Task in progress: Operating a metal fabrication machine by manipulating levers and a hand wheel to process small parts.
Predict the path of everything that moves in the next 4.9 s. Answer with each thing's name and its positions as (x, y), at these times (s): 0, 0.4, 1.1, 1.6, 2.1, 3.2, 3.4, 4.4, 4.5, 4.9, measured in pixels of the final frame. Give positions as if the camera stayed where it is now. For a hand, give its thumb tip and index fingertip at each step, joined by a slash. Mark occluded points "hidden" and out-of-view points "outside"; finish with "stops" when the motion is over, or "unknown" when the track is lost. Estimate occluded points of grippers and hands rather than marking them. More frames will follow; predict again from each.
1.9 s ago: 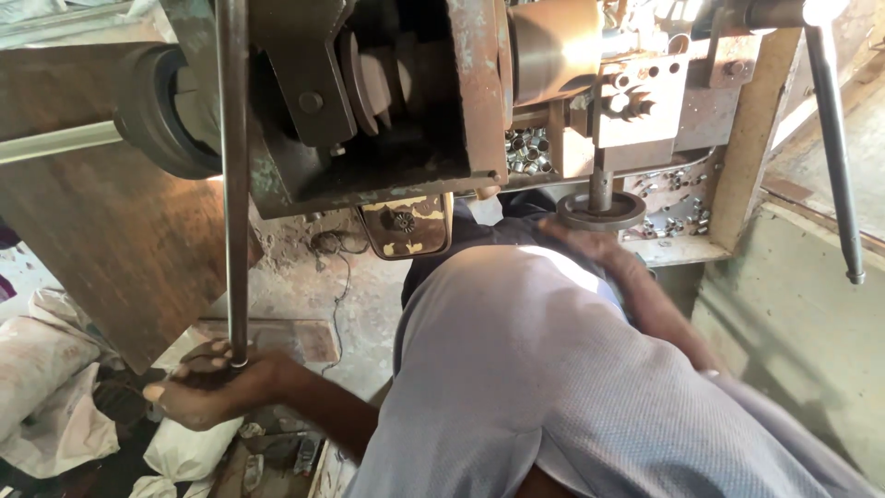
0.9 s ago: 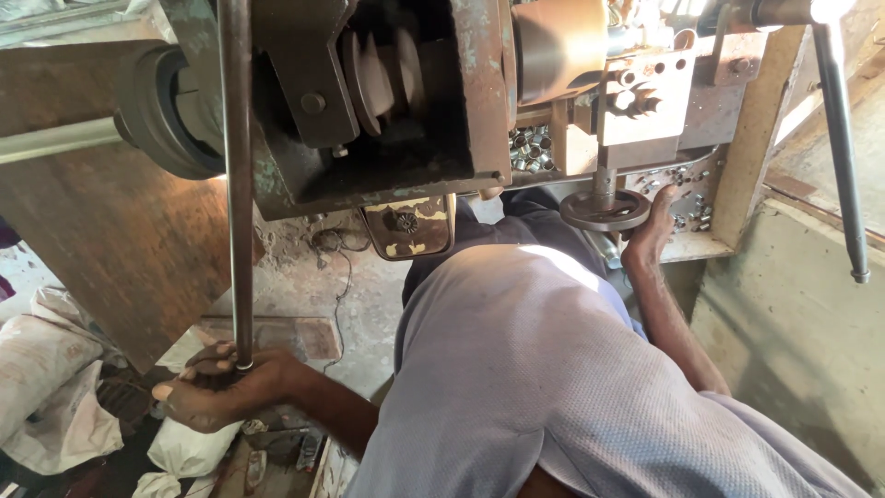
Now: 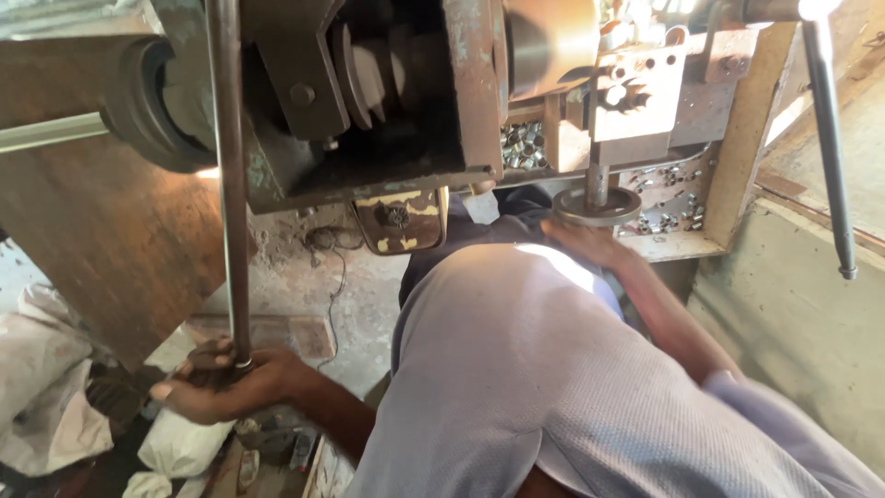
right hand: (565, 235)/(573, 226) (562, 219)/(560, 220) (669, 194)/(626, 192) (675, 189)/(624, 191) (620, 218)/(607, 223) (610, 220)/(591, 214) (668, 192)/(632, 191) (623, 217)/(609, 215) (597, 230)/(584, 235) (570, 219)/(566, 207)

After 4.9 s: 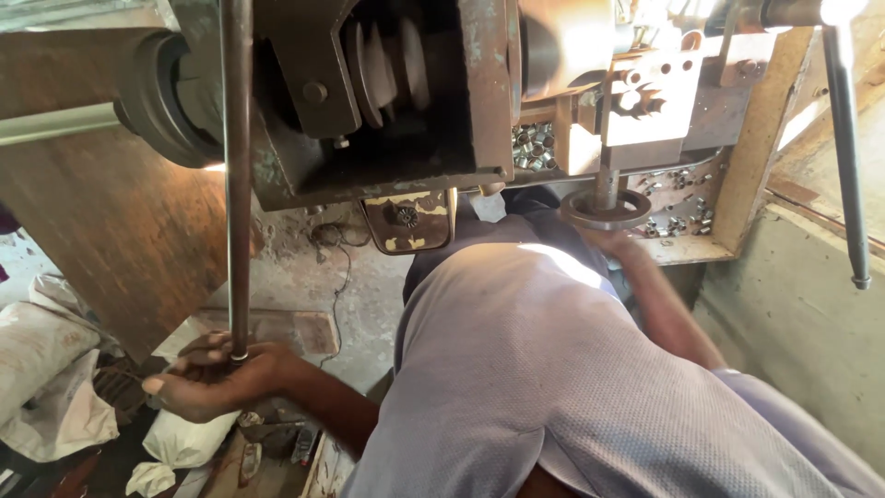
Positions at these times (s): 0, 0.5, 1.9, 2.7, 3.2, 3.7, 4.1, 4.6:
right hand: (572, 222)/(568, 210) (577, 225)/(570, 215) (594, 232)/(585, 234) (604, 210)/(601, 197) (675, 191)/(627, 191) (639, 207)/(606, 207) (619, 222)/(605, 225) (551, 227)/(557, 226)

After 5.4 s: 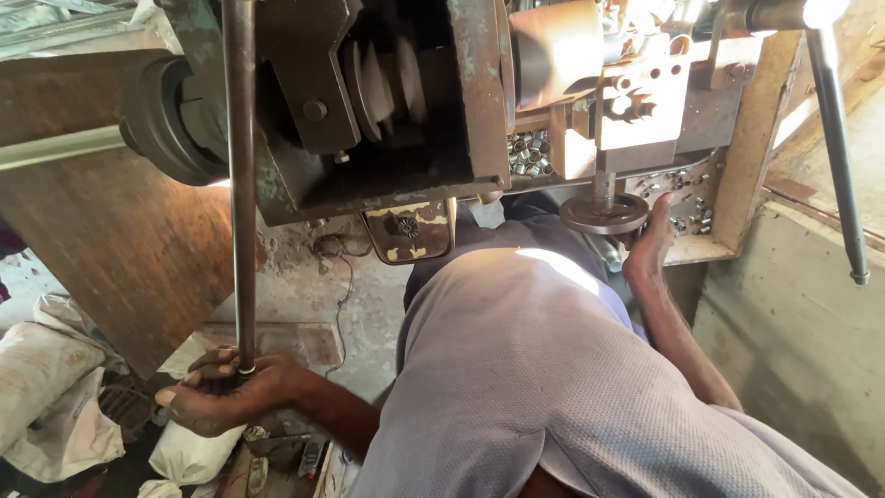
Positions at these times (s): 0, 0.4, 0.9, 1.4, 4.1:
long shiny steel lever: (243, 180) (241, 177) (233, 177) (224, 177) hidden
metal hand wheel: (604, 212) (603, 210) (598, 213) (583, 202) hidden
dark lever with round hub: (838, 142) (838, 142) (838, 142) (838, 142) (725, 157)
left hand: (221, 353)/(172, 388) (228, 352)/(175, 387) (210, 352)/(163, 389) (226, 348)/(189, 381) outside
right hand: (672, 197)/(629, 199) (670, 189)/(623, 194) (591, 218)/(593, 210) (601, 222)/(583, 229) (699, 184)/(704, 183)

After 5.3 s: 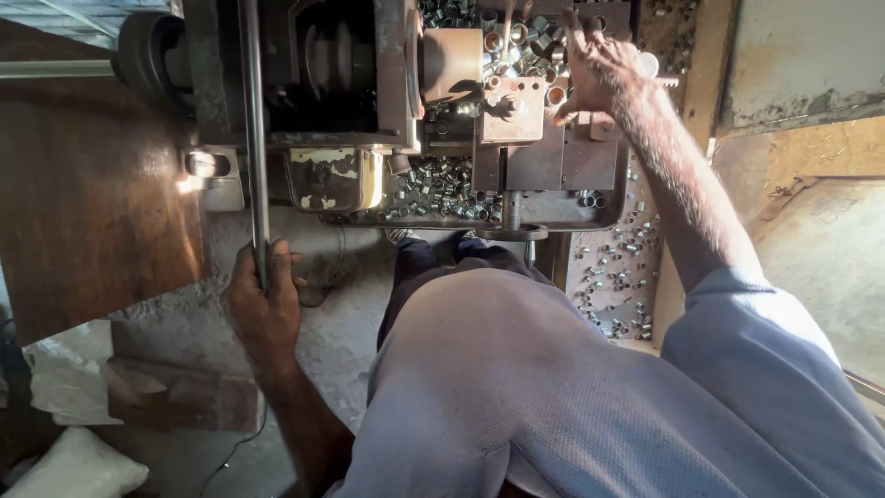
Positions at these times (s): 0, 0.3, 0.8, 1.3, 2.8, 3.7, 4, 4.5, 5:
long shiny steel lever: (256, 131) (233, 142) (229, 169) (245, 189) (249, 211) (263, 269) (252, 271) (255, 264) (258, 250)
left hand: (283, 240)/(281, 241) (267, 245)/(270, 245) (265, 250)/(264, 252) (272, 250)/(264, 245) (275, 263)/(261, 259) (285, 282)/(266, 286) (270, 284)/(247, 288) (274, 291)/(253, 289) (276, 288)/(257, 288)
right hand: (553, 131)/(578, 5) (535, 83)/outside (515, 65)/outside (504, 47)/outside (471, 19)/(470, 14) outside outside outside (550, 4)/outside

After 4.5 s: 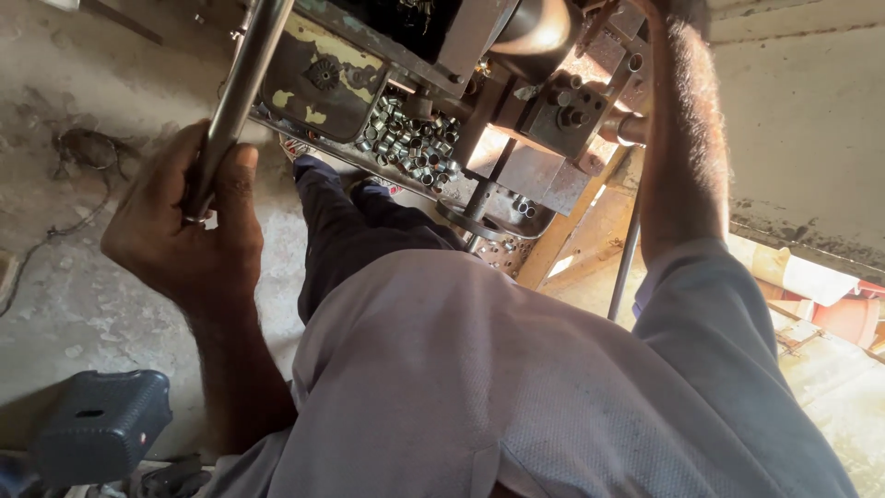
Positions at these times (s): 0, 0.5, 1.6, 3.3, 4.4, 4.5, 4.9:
long shiny steel lever: (238, 94) (251, 79) (242, 109) (285, 26) (220, 4) outside outside
metal hand wheel: (469, 221) (469, 221) (469, 221) (469, 221) (469, 221) (469, 221) (486, 250)
left hand: (243, 148)/(209, 122) (249, 147)/(209, 123) (262, 144)/(213, 123) (261, 133)/(224, 103) outside outside outside
right hand: (643, 35)/(654, 26) (642, 82)/(658, 71) (454, 177)/(445, 149) (481, 78)/(465, 80) (463, 303)/(461, 304) (461, 304)/(460, 301) (448, 270)/(449, 263)

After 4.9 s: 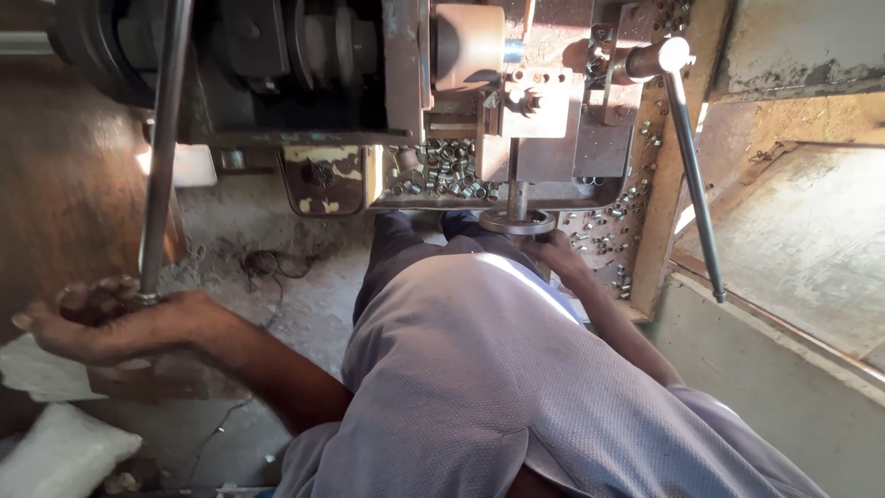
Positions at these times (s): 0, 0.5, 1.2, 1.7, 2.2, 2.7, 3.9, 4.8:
long shiny steel lever: (165, 138) (142, 88) (137, 80) (168, 103) (163, 90) (155, 92) (149, 106) (162, 116)
metal hand wheel: (517, 221) (514, 223) (508, 222) (504, 205) stops
flat metal bar tool: hidden hidden hidden (573, 262) (622, 122) (591, 45) hidden (580, 146)
left hand: (42, 332)/(64, 291) (64, 271)/outside (73, 252)/outside (168, 271)/(92, 275) (152, 268)/(108, 260) (99, 257)/(123, 269) (97, 263)/(125, 275) (102, 251)/(113, 250)
right hand: (522, 246)/(524, 237) (481, 220)/(483, 209) (484, 226)/(497, 214) (574, 238)/(571, 241) (589, 143)/(587, 139) (567, 50)/(553, 82) (615, 93)/(614, 96) (588, 124)/(588, 107)

